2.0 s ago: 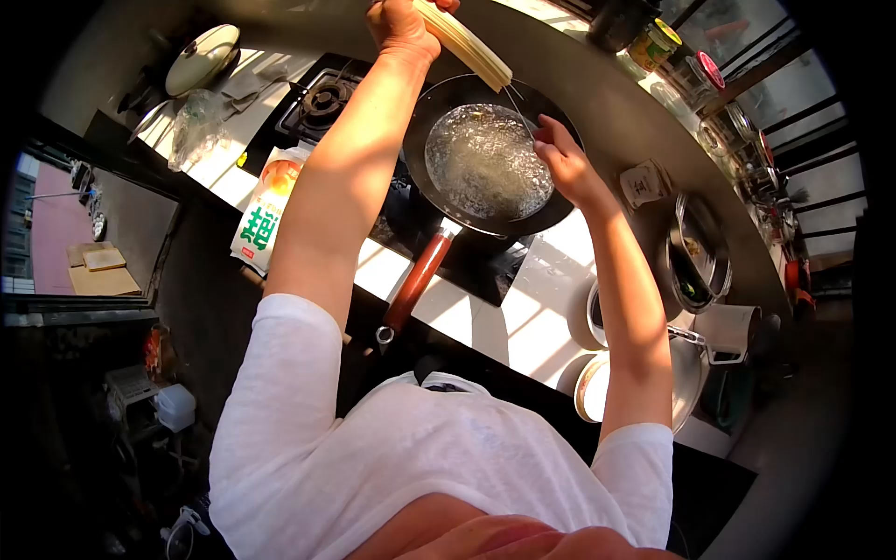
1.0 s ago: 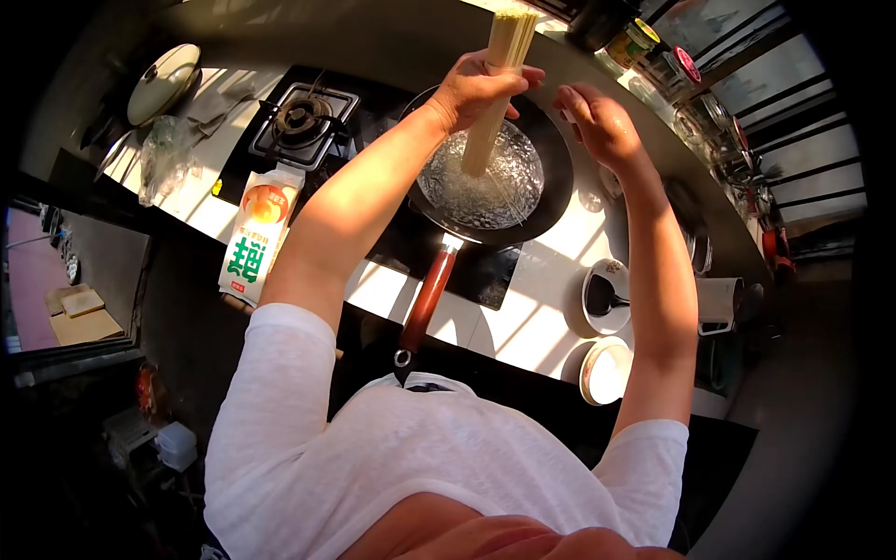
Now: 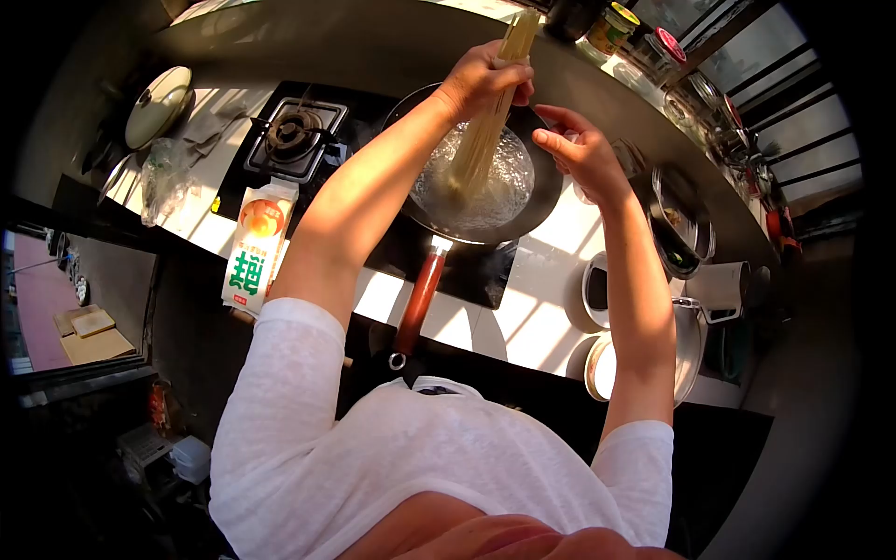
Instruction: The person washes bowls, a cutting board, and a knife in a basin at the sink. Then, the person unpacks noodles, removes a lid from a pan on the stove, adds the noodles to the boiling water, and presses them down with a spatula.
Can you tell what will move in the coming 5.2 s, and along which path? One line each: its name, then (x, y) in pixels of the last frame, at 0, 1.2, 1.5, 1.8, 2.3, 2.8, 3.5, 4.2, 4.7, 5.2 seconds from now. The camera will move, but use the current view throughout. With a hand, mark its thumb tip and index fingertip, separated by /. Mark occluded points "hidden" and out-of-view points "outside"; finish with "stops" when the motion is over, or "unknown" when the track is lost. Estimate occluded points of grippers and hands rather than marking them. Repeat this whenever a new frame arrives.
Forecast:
bundle of dry noodles: (493, 109) (477, 148) stops
white noodle package with green lettering: (258, 246) (258, 246) (258, 246) (258, 246) (258, 246) (258, 246) (266, 254) (256, 254) (218, 245) (175, 234)
white paper band: hidden (516, 15) (515, 35) (494, 41) (284, 147) (188, 239) hidden hidden hidden hidden
left hand: (531, 71)/(528, 71) (545, 32)/(545, 29) (546, 54)/(551, 59) (525, 54)/(532, 55) (326, 70)/(333, 51) (182, 231)/(193, 219) (266, 214)/(262, 214) (276, 230)/(281, 226) (219, 215)/(224, 204) (170, 206)/(175, 204)
right hand: (537, 134)/(536, 115) (562, 143)/(560, 124) (493, 120)/(488, 110) (468, 126)/(466, 116) (511, 137)/(521, 129) (180, 254)/(180, 205) (275, 265)/(300, 245) (266, 265)/(268, 251) (239, 258)/(245, 242) (190, 279)/(193, 257)

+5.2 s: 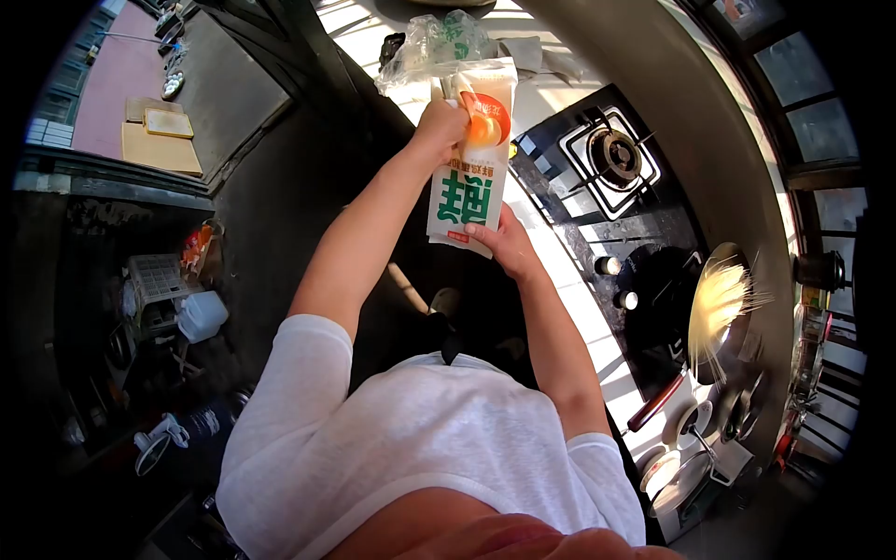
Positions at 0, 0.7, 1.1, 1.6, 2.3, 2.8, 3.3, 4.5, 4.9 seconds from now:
bundle of dry noodles: (448, 112) (427, 90) (421, 94) (353, 121) (518, 138) (701, 196) (766, 286) (779, 314) (786, 327)
white noodle package with green lettering: (473, 157) (450, 136) (478, 148) (548, 149) (491, 121) stops
white paper band: hidden hidden hidden (319, 116) (491, 94) hidden hidden hidden hidden
white paper band: hidden hidden hidden (387, 138) hidden hidden hidden (816, 332) (814, 354)
left hand: (471, 112)/(474, 112) (445, 89)/(445, 83) (431, 75)/(424, 73) (323, 84)/(318, 76) (540, 108)/(541, 90) (744, 167)/(741, 158) (803, 278)/(803, 266) (813, 351)/(813, 345) (825, 364)/(827, 354)
right hand: (468, 228)/(473, 198) (456, 204)/(448, 189) (495, 211)/(488, 201) (556, 215)/(545, 202) (528, 195)/(532, 152) (688, 281)/(671, 277) (722, 400)/(714, 398) (749, 330)/(752, 322) (757, 337)/(757, 330)

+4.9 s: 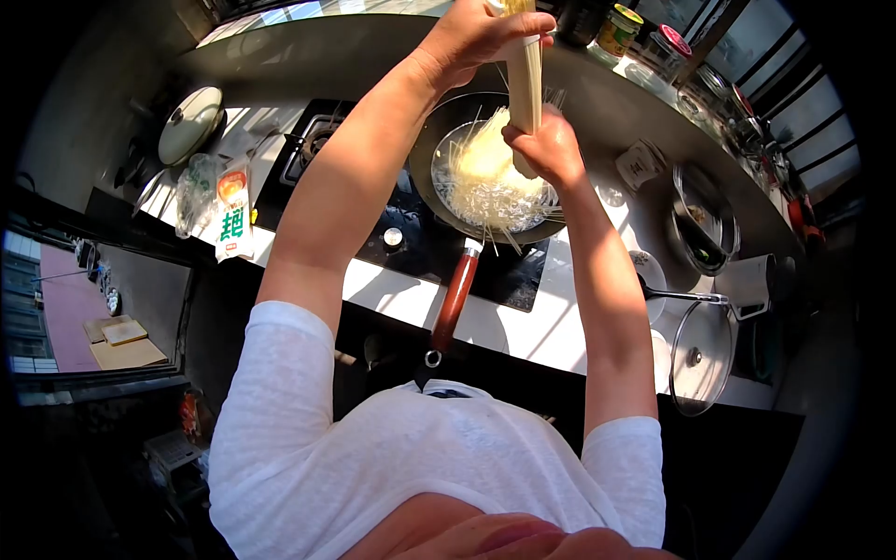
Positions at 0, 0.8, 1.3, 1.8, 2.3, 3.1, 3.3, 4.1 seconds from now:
bundle of dry noodles: (525, 81) (512, 107) (531, 125) (507, 149) stops
white noodle package with green lettering: (234, 207) (234, 207) (234, 207) (234, 207) (234, 207) (234, 207) (236, 215) (256, 219)
white paper band: (521, 38) (495, 26) (471, 39) (437, 35) (470, 134) (247, 263) (215, 291) (242, 285)
left hand: (555, 15)/(548, 8) outside outside/(516, 6) (458, 38)/(473, 41) (491, 153)/(495, 146) (241, 229)/(247, 232) (206, 262)/(215, 267) (230, 258)/(242, 261)
right hand: (510, 134)/(517, 128) (507, 162)/(515, 158) (516, 151)/(523, 142) (511, 161)/(527, 149) (491, 124)/(481, 108) (258, 212)/(270, 178) (255, 208)/(272, 201) (242, 186)/(228, 174)

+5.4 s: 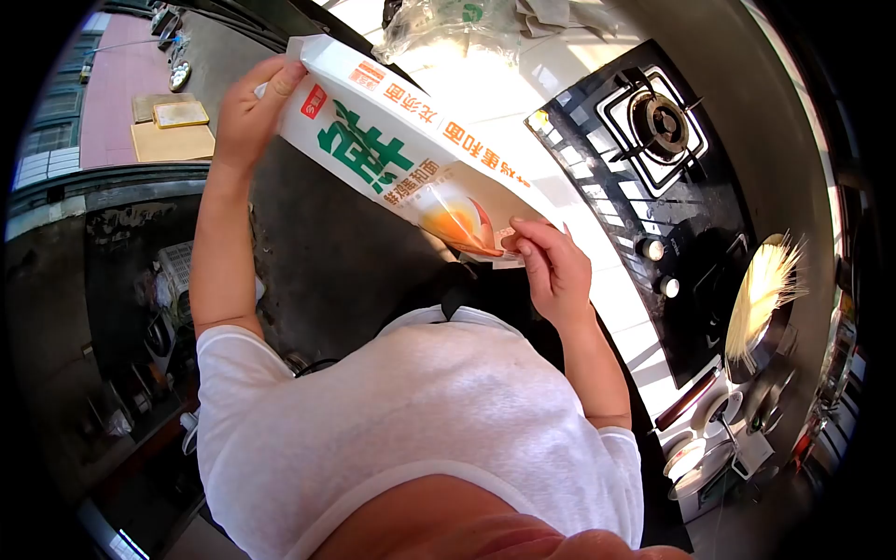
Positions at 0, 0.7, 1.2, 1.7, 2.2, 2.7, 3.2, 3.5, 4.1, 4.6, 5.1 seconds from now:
white noodle package with green lettering: (406, 157) (446, 137) (451, 97) (454, 67) (457, 43) (485, 74) stops
black spatula with metal handle: (728, 428) (728, 428) (728, 428) (728, 428) (728, 428) (728, 428) (728, 428) (728, 428) (720, 419) (765, 394) (769, 328)
white paper band: hidden hidden hidden hidden hidden (377, 108) (613, 383) hidden hidden hidden hidden
left hand: (296, 72)/(306, 61) (437, 8)/(417, 10) unknown
right hand: (512, 249)/(510, 230) (496, 224)/(526, 187) unknown

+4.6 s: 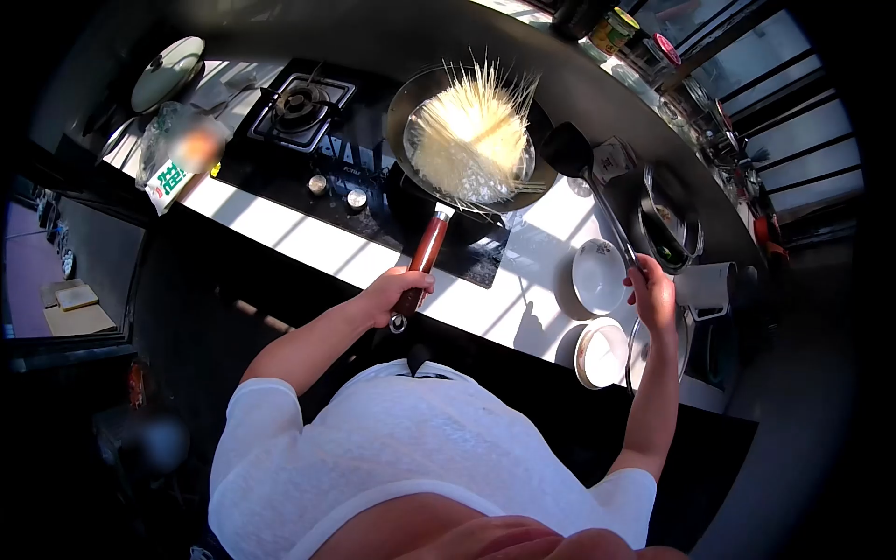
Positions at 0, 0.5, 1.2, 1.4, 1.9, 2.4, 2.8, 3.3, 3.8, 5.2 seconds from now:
black spatula with metal handle: (599, 199) (515, 139) (536, 208) (520, 208) (491, 178) (510, 152) (525, 188) (522, 211) (529, 157) (507, 194)
right hand: (634, 269)/(635, 258) (558, 195)/(556, 185) (589, 264)/(582, 250) (575, 268)/(571, 254) (531, 229)/(530, 215) (555, 208)/(554, 197) (572, 254)/(568, 241) (570, 277)/(566, 262) (562, 216)/(563, 207) (548, 257)/(546, 245)

